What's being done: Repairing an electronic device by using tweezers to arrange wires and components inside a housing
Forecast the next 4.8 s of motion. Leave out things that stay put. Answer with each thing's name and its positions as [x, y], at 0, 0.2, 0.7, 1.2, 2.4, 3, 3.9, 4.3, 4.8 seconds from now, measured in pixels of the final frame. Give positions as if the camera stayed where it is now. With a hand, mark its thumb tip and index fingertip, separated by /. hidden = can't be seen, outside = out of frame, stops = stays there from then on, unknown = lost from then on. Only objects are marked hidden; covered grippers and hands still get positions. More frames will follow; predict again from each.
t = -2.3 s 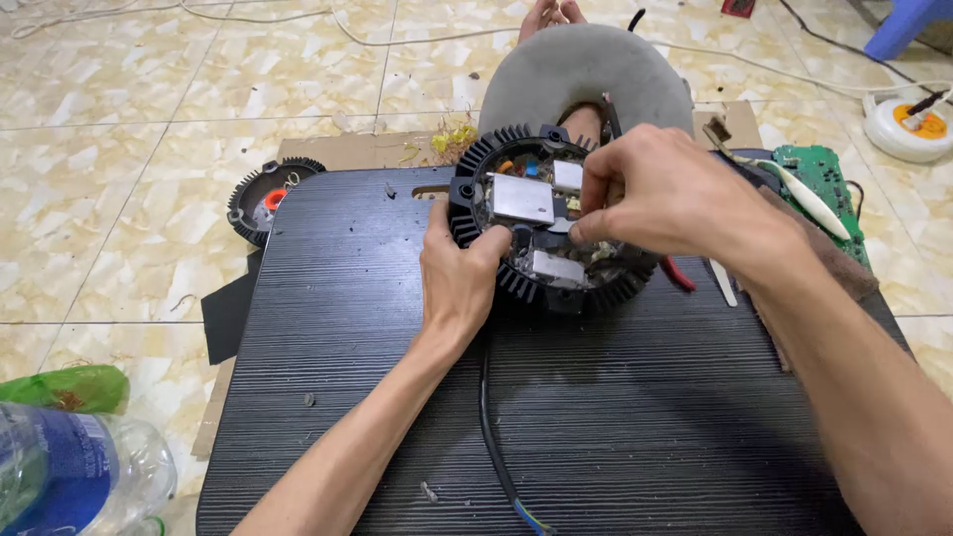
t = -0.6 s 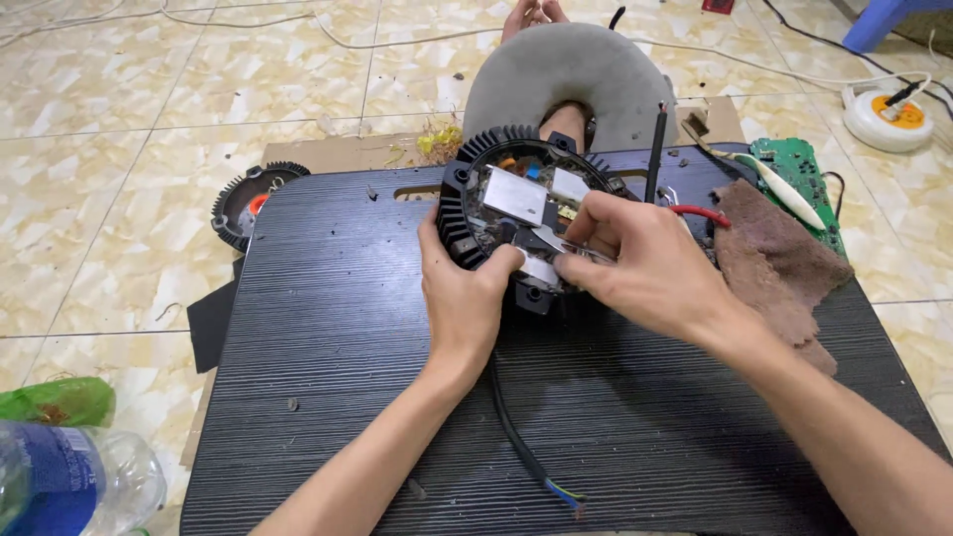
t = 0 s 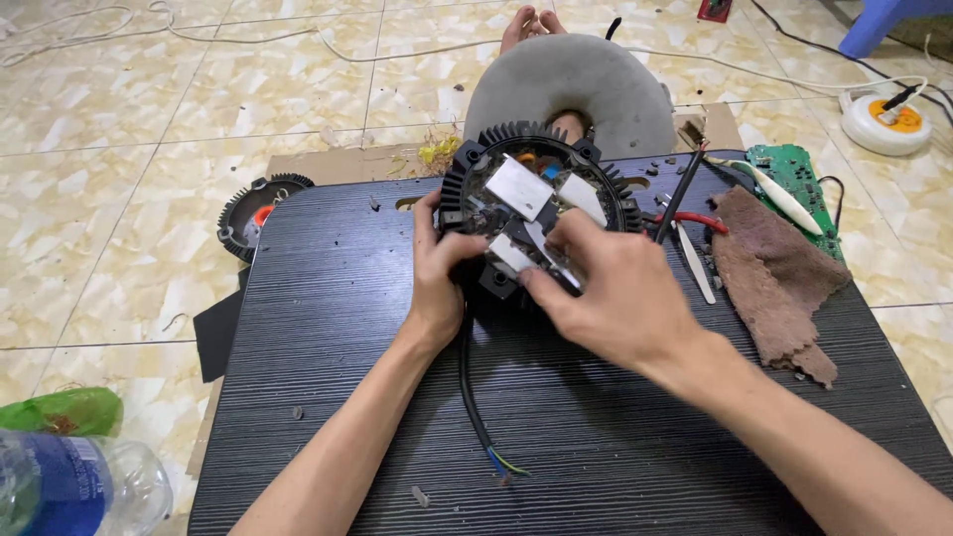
slotted metal pry tool: [552, 259] [574, 263] [564, 266] [568, 255] [597, 238] [550, 278] [511, 279] [511, 258] [485, 261]
left hand: [487, 242]/[458, 190] [511, 234]/[443, 186] [492, 247]/[462, 188] [486, 251]/[458, 189] [508, 249]/[459, 188] [483, 208]/[455, 184] [452, 200]/[455, 201] [473, 207]/[449, 189] [533, 289]/[433, 176]
right hand: [535, 278]/[558, 255] [552, 305]/[547, 244] [542, 303]/[540, 186] [542, 279]/[532, 215] [529, 216]/[531, 211] [520, 239]/[520, 249] [481, 221]/[493, 244] [486, 205]/[494, 221] [486, 208]/[475, 203]

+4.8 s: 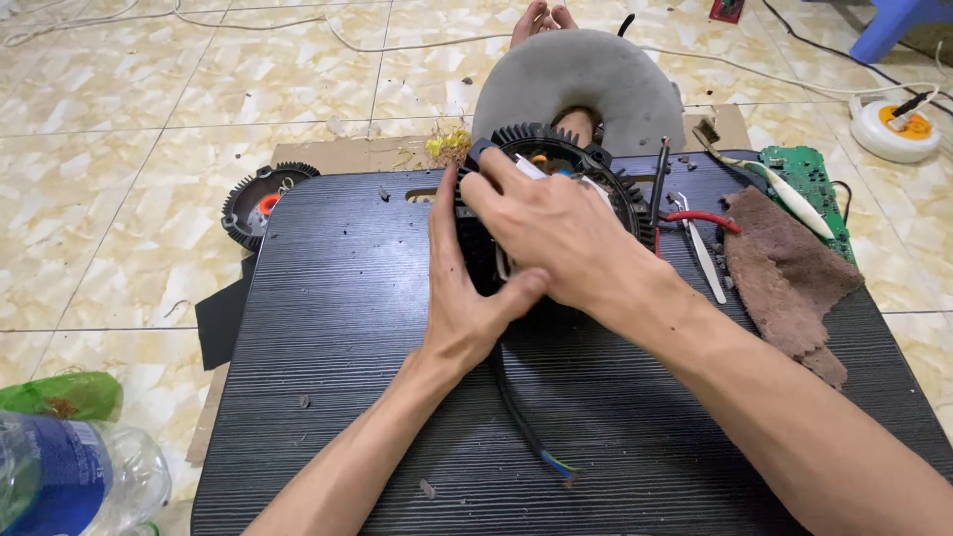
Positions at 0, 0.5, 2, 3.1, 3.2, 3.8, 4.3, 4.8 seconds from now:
round black finned housing with circuit board and cables: [554, 213] [554, 215] [551, 232] stops
slotted metal pry tool: [500, 256] [468, 255] [474, 161] [473, 166] [472, 169] [478, 180] [485, 189] [486, 192]
left hand: [552, 286]/[451, 168] [494, 231]/[496, 180] [488, 156]/[453, 143] [472, 136]/[456, 159] [428, 115]/[439, 142] [443, 121]/[479, 147] [458, 130]/[482, 159] [458, 134]/[480, 178]
right hand: [503, 203]/[492, 198] [518, 218]/[497, 198] [622, 181]/[622, 180] [608, 174]/[621, 183] [612, 179]/[620, 189] [602, 177]/[619, 191] stops

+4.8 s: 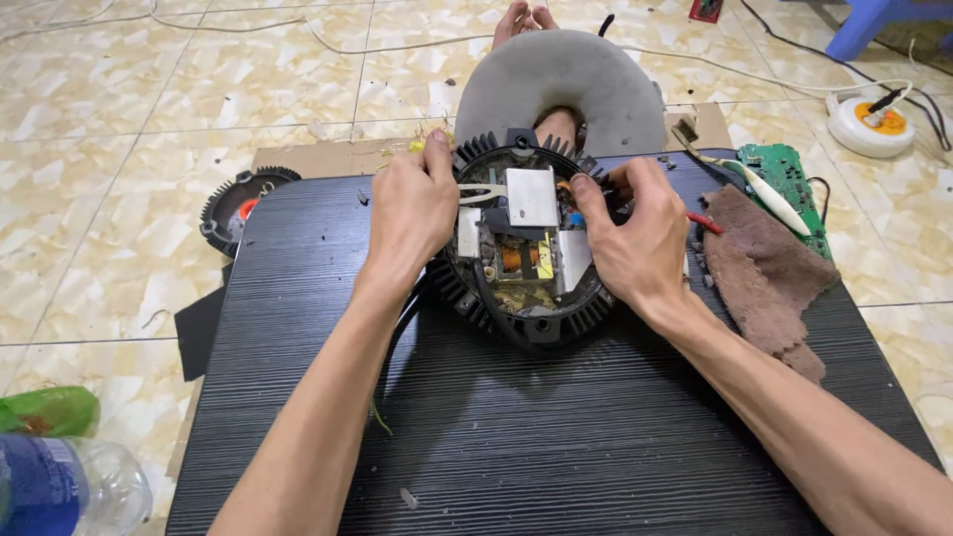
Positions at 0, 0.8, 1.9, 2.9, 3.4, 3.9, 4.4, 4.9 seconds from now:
round black finned housing with circuit board and cables: [530, 237] [538, 246] [545, 240] [548, 241] [551, 243] [552, 240] [556, 244] [561, 244]
left hand: [437, 136]/[462, 180] [492, 250]/[456, 174] [472, 245]/[450, 173] [480, 235]/[464, 179] [484, 250]/[456, 175] [495, 254]/[464, 174] [475, 242]/[445, 176] [418, 253]/[401, 204]
right hand: [578, 179]/[601, 190] [437, 200]/[426, 169] [437, 207]/[458, 212] [426, 205]/[475, 239] [456, 195]/[490, 254] [472, 193]/[516, 247] [411, 210]/[451, 253] [385, 160]/[428, 210]

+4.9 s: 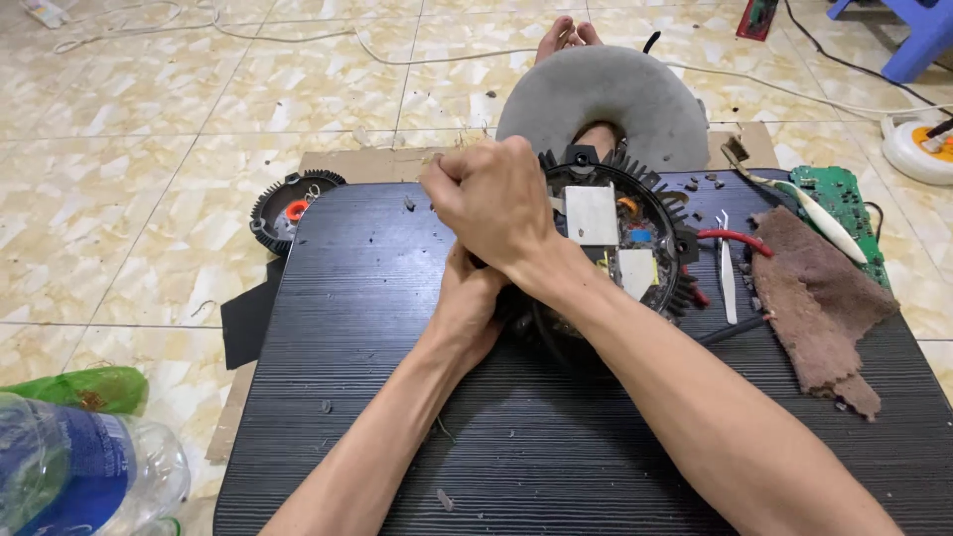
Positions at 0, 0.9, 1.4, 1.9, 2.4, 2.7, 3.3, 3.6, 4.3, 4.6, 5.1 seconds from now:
round black finned housing with circuit board and cables: [596, 253] [580, 253] [570, 246] [567, 251] [563, 252] [562, 250] [560, 253] [556, 253] [565, 254] stops
slotted metal pry tool: hidden hidden [635, 196] [609, 196] [637, 184] [653, 172] [657, 208] [657, 210] [691, 224] stops
left hand: [453, 256]/[438, 208] [533, 263]/[500, 183] [542, 255]/[489, 183] [530, 244]/[500, 188] [504, 250]/[501, 204] [490, 251]/[496, 216] [495, 255]/[498, 213] [487, 258]/[489, 220] [504, 247]/[503, 210] [498, 247]/[509, 203] [495, 246]/[502, 211]
right hand: [432, 165]/[471, 215] [517, 250]/[505, 225] [606, 199]/[605, 175] [598, 206]/[588, 183] [644, 181]/[636, 173] [670, 177]/[665, 166] [647, 213]/[640, 199] [645, 220]/[642, 205] [545, 200]/[605, 157] [541, 197]/[589, 143] [542, 189]/[581, 156]

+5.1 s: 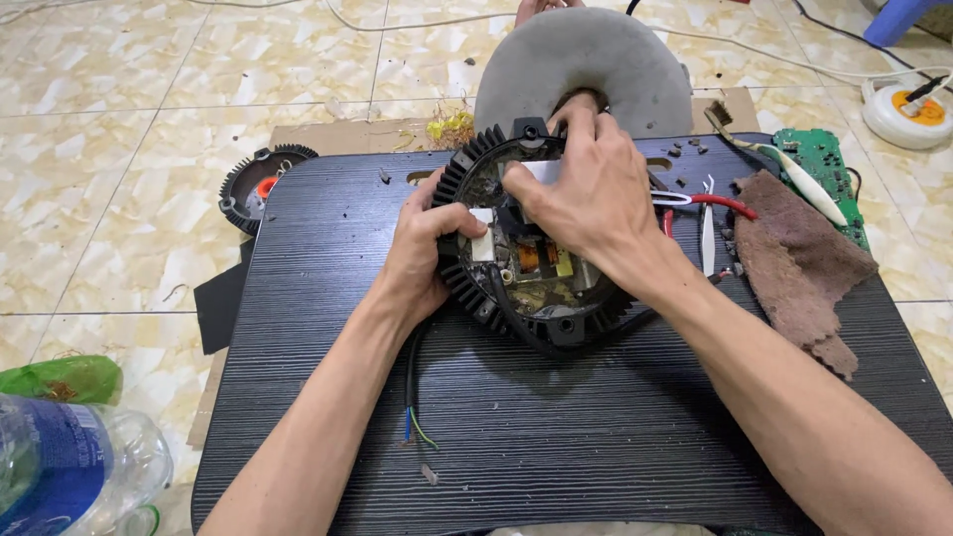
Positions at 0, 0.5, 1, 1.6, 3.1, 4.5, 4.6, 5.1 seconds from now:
round black finned housing with circuit board and cables: [545, 234] [532, 229] [539, 221] stops
slotted metal pry tool: [667, 198] hidden hidden hidden [657, 206] [700, 132] [714, 123] [655, 145]
left hand: [471, 227]/[478, 191] [462, 233]/[468, 191] [472, 182]/[467, 158] [476, 169]/[475, 153] [465, 173]/[460, 146] [474, 176]/[475, 171] [475, 179]/[472, 157] [471, 199]/[476, 179]
right hand: [521, 166]/[561, 130] [604, 166]/[590, 155] [624, 136]/[600, 125] [641, 140]/[602, 115] [661, 217]/[664, 179] [706, 142]/[709, 127] [733, 111]/[732, 107] [646, 146]/[667, 118]

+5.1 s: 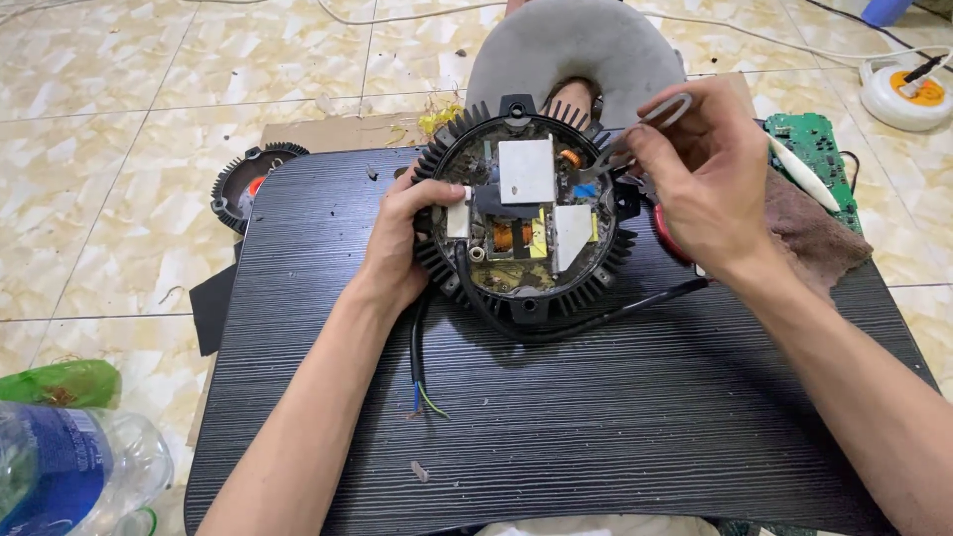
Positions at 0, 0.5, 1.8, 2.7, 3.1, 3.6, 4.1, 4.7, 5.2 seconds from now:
slotted metal pry tool: [636, 136] [623, 127] [595, 129] [599, 133] [612, 136] [619, 134] [619, 130] [622, 137] [612, 124]
left hand: [453, 194]/[460, 175] [448, 204]/[441, 195] [450, 213]/[443, 200] stops
right hand: [628, 137]/[648, 108] [617, 128]/[643, 63] [589, 120]/[576, 80] [590, 129]/[580, 93] [619, 146]/[611, 110] [630, 136]/[623, 109] [633, 125]/[619, 104] [637, 123]/[620, 106] [614, 123]/[604, 101]

